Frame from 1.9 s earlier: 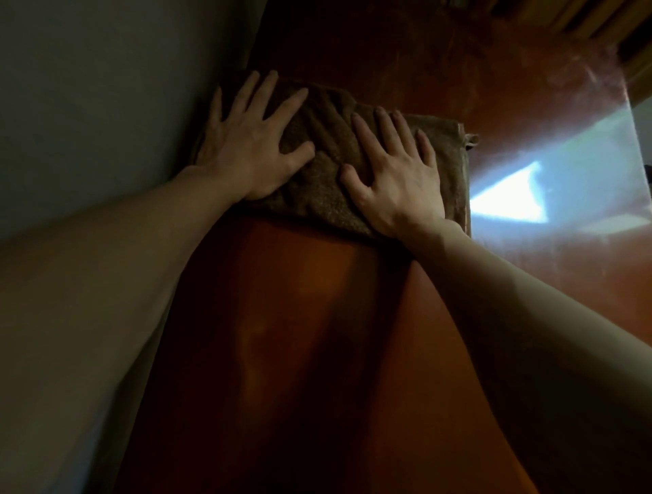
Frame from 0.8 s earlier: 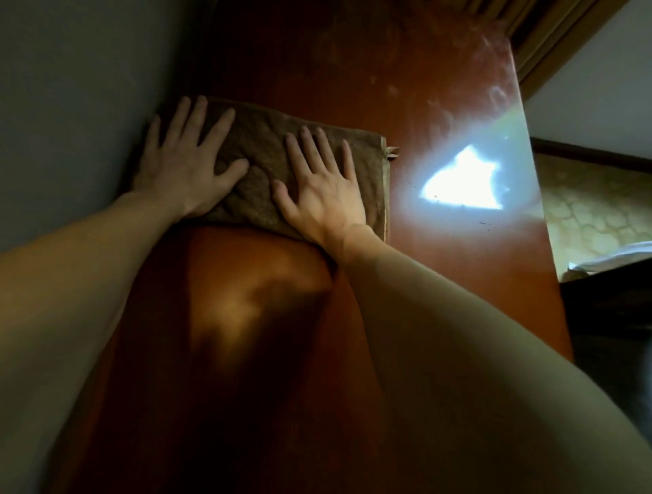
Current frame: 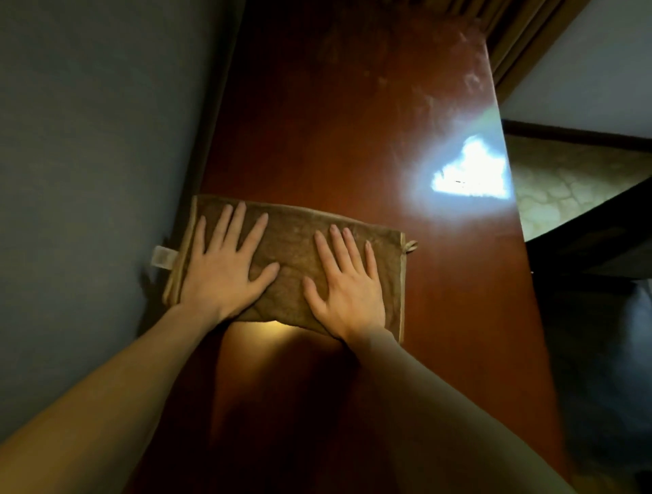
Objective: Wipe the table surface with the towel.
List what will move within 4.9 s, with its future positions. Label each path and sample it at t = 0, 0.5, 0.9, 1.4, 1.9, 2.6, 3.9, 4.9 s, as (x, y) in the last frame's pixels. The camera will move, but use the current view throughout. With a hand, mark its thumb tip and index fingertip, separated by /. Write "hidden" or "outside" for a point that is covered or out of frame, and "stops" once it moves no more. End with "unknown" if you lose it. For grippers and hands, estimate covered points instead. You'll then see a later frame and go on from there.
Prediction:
brown towel: (291, 267) (348, 315) (360, 278) (376, 219) (379, 174) (377, 146) (373, 103) (371, 187)
left hand: (276, 263)/(260, 213) (335, 325)/(320, 264) (350, 283)/(337, 230) (365, 220)/(354, 173) (370, 176)/(356, 133) (371, 146)/(353, 108) (372, 101)/(350, 69) (368, 188)/(344, 147)
right hand: (308, 275)/(323, 233) (365, 327)/(378, 280) (376, 289)/(390, 243) (389, 226)/(400, 184) (393, 179)/(401, 142) (391, 150)/(397, 115) (389, 106)/(393, 77) (391, 193)/(393, 157)

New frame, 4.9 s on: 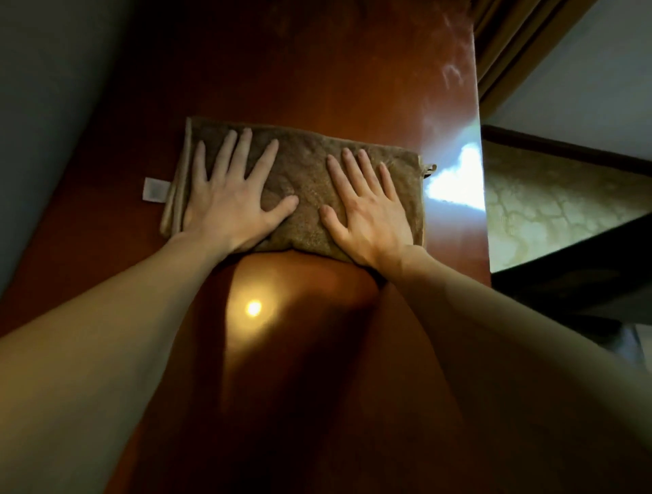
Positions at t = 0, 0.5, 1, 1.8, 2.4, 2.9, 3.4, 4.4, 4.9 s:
brown towel: (302, 194) (323, 338) (386, 401) (397, 284) (402, 220) (405, 181) (408, 153) (405, 100) (406, 83)
left hand: (294, 196)/(270, 139) (311, 348)/(285, 274) (379, 414)/(372, 341) (394, 293)/(386, 233) (402, 226)/(390, 172) (406, 186)/(396, 136) (408, 157)/(400, 111) (407, 103)/(399, 61) (408, 84)/(400, 45)
right hand: (325, 204)/(334, 157) (345, 353)/(359, 292) (408, 416)/(426, 351) (417, 290)/(430, 237) (421, 224)/(431, 178) (425, 188)/(434, 146) (429, 159)/(435, 121) (424, 105)/(431, 71) (424, 86)/(433, 55)

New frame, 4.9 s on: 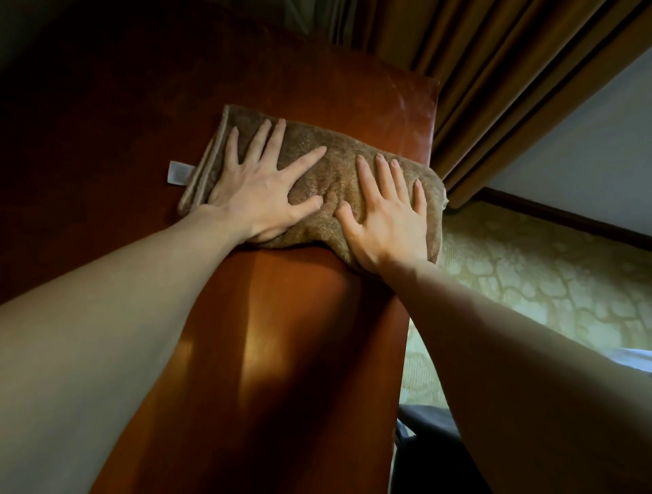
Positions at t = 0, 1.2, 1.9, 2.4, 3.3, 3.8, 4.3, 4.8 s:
brown towel: (324, 189) (335, 144) (298, 251) (184, 392) (160, 277) (189, 176) (201, 128) (207, 106)
left hand: (321, 194)/(322, 141) (334, 150)/(335, 103) (292, 264)/(295, 199) (163, 411)/(162, 322) (139, 277)/(142, 203) (170, 171)/(178, 113) (183, 121)/(192, 72) (190, 97)/(197, 53)
right hand: (344, 199)/(365, 155) (354, 155)/(372, 118) (320, 267)/(341, 212) (204, 408)/(236, 324) (174, 293)/(205, 226) (196, 183)/(228, 133) (207, 132)/(235, 91) (213, 108)/(240, 72)

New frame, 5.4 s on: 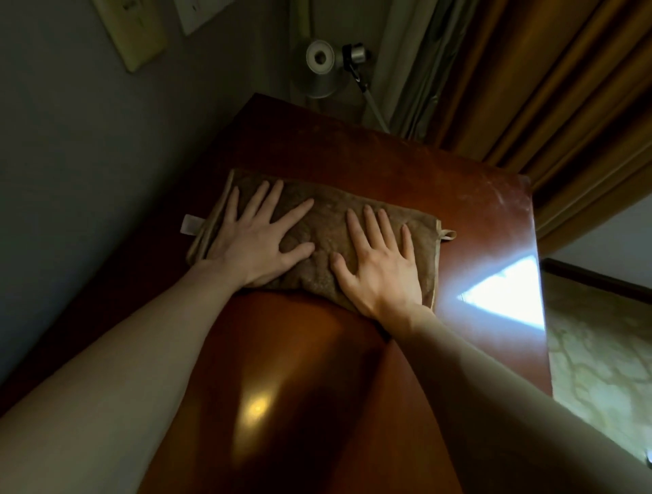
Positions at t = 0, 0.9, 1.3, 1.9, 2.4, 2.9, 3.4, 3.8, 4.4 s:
brown towel: (322, 242) (237, 332) (247, 264) (274, 189) (288, 154) (296, 129) (296, 127) (286, 163) (287, 290)
left hand: (312, 244)/(311, 196) (220, 332)/(223, 264) (230, 257)/(238, 204) (261, 179)/(268, 144) (273, 143)/(278, 115) (288, 126)/(284, 100) (285, 123)/(283, 96) (278, 157)/(271, 126) (275, 291)/(264, 232)
right hand: (336, 250)/(353, 208) (249, 347)/(278, 283) (254, 273)/(280, 224) (276, 195)/(299, 163) (289, 158)/(307, 132) (297, 132)/(311, 111) (300, 130)/(313, 108) (292, 165)/(305, 137) (299, 300)/(315, 246)

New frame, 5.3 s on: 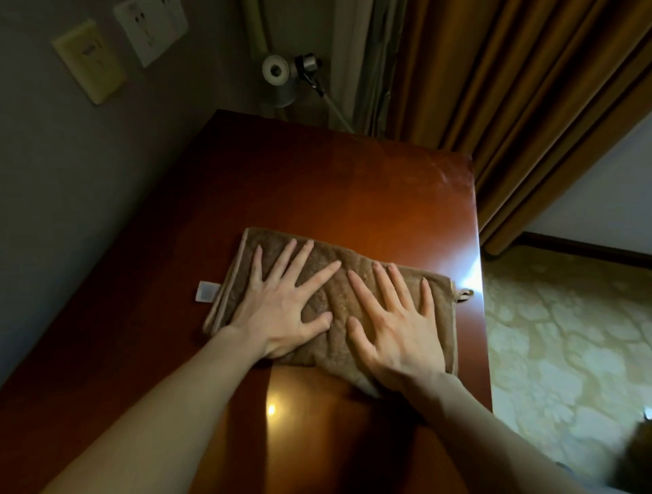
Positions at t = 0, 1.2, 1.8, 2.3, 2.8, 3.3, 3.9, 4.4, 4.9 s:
brown towel: (336, 306) (352, 172) (352, 152) (343, 171) (329, 245) (364, 344) (398, 286) (403, 211) (407, 178)
left hand: (331, 312)/(337, 257) (348, 168)/(349, 141) (346, 147)/(346, 125) (341, 168)/(338, 143) (328, 245)/(323, 205) (361, 347)/(360, 290) (396, 290)/(395, 242) (405, 212)/(401, 179) (407, 179)/(403, 154)
right hand: (351, 316)/(356, 267) (360, 170)/(360, 146) (357, 148)/(360, 130) (351, 171)/(352, 145) (342, 250)/(341, 214) (384, 357)/(385, 304) (423, 289)/(422, 246) (428, 210)/(422, 180) (428, 176)/(421, 151)

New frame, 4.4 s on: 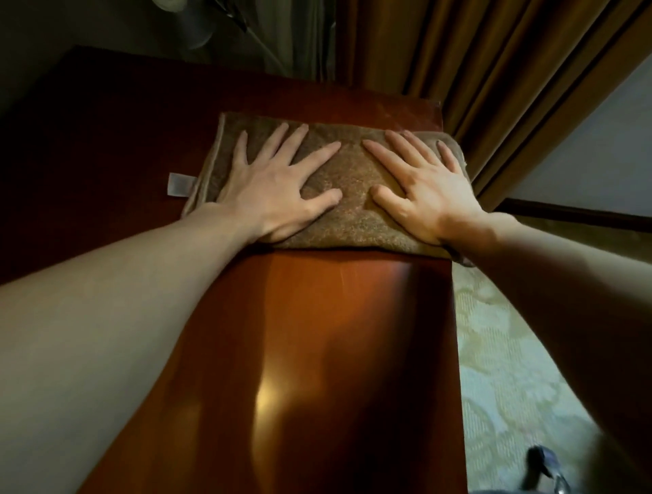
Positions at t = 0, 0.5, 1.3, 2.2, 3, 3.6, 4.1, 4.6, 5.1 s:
brown towel: (340, 185) (348, 137) (345, 125) (252, 253) (108, 244) (100, 113) (103, 81) (86, 142) (48, 310)
left hand: (340, 188)/(337, 138) (345, 137)/(342, 101) (346, 124)/(341, 90) (246, 270)/(240, 197) (84, 255)/(70, 184) (83, 115)/(80, 81) (89, 80)/(76, 46) (67, 142)/(57, 101) (21, 324)/(3, 252)
right hand: (373, 183)/(367, 138) (375, 132)/(369, 97) (366, 125)/(368, 91) (278, 260)/(286, 195) (121, 239)/(116, 175) (94, 101)/(102, 72) (92, 66)/(98, 40) (85, 130)/(88, 95) (49, 306)/(51, 238)

